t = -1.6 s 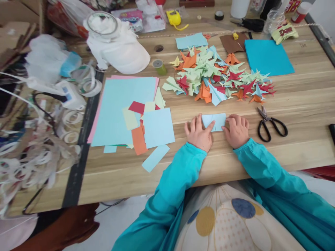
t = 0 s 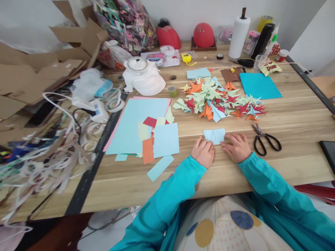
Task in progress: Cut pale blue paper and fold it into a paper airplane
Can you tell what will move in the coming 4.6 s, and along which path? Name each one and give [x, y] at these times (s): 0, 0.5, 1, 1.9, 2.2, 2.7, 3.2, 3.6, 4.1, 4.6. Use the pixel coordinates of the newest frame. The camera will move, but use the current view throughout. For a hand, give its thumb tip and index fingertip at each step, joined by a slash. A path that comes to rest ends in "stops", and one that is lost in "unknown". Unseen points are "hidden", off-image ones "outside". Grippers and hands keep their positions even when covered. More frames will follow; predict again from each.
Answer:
small folded pale blue paper: [214, 136] [214, 135] [214, 135] [214, 135] [214, 136] [215, 136] [214, 131] [214, 140] [215, 146] [216, 151]
left hand: [214, 150]/[217, 145] [216, 151]/[219, 144] [216, 152]/[218, 145] [217, 154]/[218, 145] [210, 152]/[215, 146] [212, 147]/[214, 144] [215, 141]/[217, 139] [214, 135]/[215, 136] [215, 138]/[216, 141] [215, 140]/[213, 145]
right hand: [223, 148]/[220, 143] [221, 148]/[218, 144] [218, 149]/[215, 144] [220, 148]/[218, 145] [224, 147]/[221, 146] [226, 142]/[221, 136] [220, 138]/[216, 138] [218, 136]/[215, 135] [217, 138]/[215, 139] [215, 140]/[216, 142]

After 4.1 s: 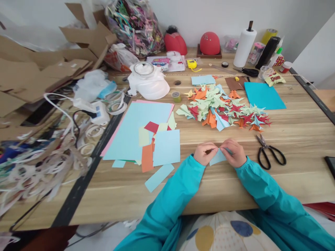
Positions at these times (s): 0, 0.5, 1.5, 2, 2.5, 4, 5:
left hand: [220, 149]/[220, 153] [219, 152]/[217, 156] [218, 148]/[218, 151] [221, 148]/[218, 152] [220, 149]/[219, 153] [214, 144]/[211, 148] [219, 146]/[218, 148]
right hand: [221, 150]/[219, 150] [219, 151]/[220, 153] [220, 149]/[221, 150] [221, 147]/[223, 149] [220, 149]/[223, 151] [224, 143]/[229, 152] [219, 149]/[233, 153]

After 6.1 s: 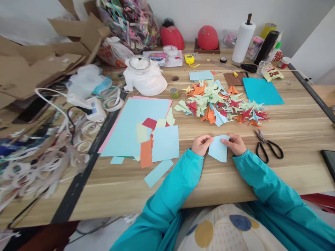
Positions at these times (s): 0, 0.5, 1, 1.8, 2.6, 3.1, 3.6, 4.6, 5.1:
small folded pale blue paper: [219, 148] [221, 143] [221, 140] [220, 141] [219, 144] [218, 144] [219, 141] [221, 148] [219, 150]
left hand: [215, 138]/[212, 143] [212, 136]/[213, 139] [214, 139]/[212, 136] [214, 139]/[212, 132] [215, 139]/[214, 138] [213, 138]/[212, 137] [216, 140]/[213, 141] [221, 147]/[219, 148] [222, 147]/[219, 150]
right hand: [221, 140]/[224, 144] [221, 140]/[219, 138] [223, 141]/[220, 136] [227, 138]/[221, 133] [220, 141]/[220, 142] [220, 142]/[222, 142] [223, 137]/[224, 140] [223, 140]/[224, 141] [221, 144]/[220, 144]

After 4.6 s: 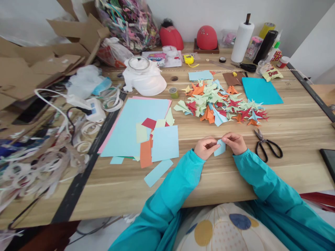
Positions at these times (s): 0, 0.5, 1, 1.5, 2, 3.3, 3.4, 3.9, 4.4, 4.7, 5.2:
small folded pale blue paper: [220, 147] [219, 150] [221, 145] [218, 140] [222, 143] [222, 137] [222, 137] [219, 137] [218, 137] [220, 137] [221, 137]
left hand: [221, 146]/[219, 147] [221, 146]/[219, 149] [221, 146]/[218, 147] [218, 142]/[219, 141] [218, 142]/[216, 142] [220, 142]/[216, 138] [219, 142]/[215, 143] [213, 136]/[212, 138] [211, 135]/[210, 137] [220, 140]/[214, 136] [215, 132]/[215, 139]
right hand: [222, 139]/[223, 141] [220, 143]/[219, 144] [223, 138]/[223, 138] [215, 147]/[213, 135] [219, 141]/[219, 138] [219, 141]/[219, 141] [220, 141]/[220, 142] [221, 139]/[224, 144] [222, 139]/[224, 145] [219, 143]/[220, 144] [219, 142]/[222, 146]

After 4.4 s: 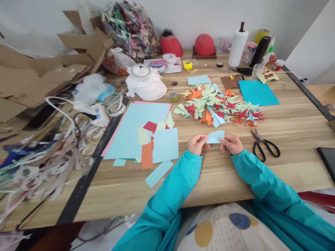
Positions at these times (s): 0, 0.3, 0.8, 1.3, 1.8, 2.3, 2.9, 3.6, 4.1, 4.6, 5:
small folded pale blue paper: [216, 137] [218, 138] [219, 137] [216, 132] [215, 141] [216, 143] [215, 144] [213, 147] stops
left hand: [209, 136]/[208, 138] [217, 141]/[212, 137] [212, 133]/[213, 139] [204, 129]/[206, 124] [208, 131]/[209, 138] [213, 139]/[215, 139] [213, 136]/[213, 135] [212, 136]/[213, 136] [212, 136]/[213, 137] [212, 136]/[213, 136] [215, 136]/[214, 137]
right hand: [220, 139]/[221, 146] [217, 144]/[218, 145] [217, 142]/[220, 146] [215, 137]/[214, 134] [210, 148]/[211, 134] [216, 142]/[214, 136] [219, 137]/[217, 135] [218, 142]/[213, 137] [216, 140]/[215, 137] [215, 141]/[217, 143] [215, 141]/[216, 143]

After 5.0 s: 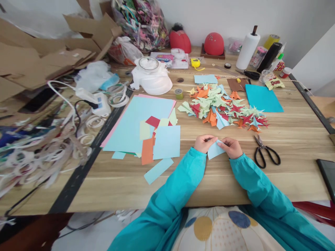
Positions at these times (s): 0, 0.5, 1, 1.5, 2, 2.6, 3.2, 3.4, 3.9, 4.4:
left hand: [219, 139]/[217, 140] [217, 139]/[216, 140] [216, 135]/[216, 141] [220, 140]/[217, 140] [221, 141]/[219, 143] [219, 138]/[216, 143] [221, 142]/[219, 142] [222, 142]/[219, 142] [223, 145]/[220, 139] [222, 146]/[219, 137]
right hand: [218, 144]/[219, 146] [218, 143]/[219, 145] [219, 143]/[220, 145] [219, 143]/[220, 145] [219, 144]/[220, 146] [219, 142]/[221, 144] [223, 139]/[227, 145] [226, 137]/[228, 146] [221, 141]/[224, 144] [225, 137]/[228, 145]

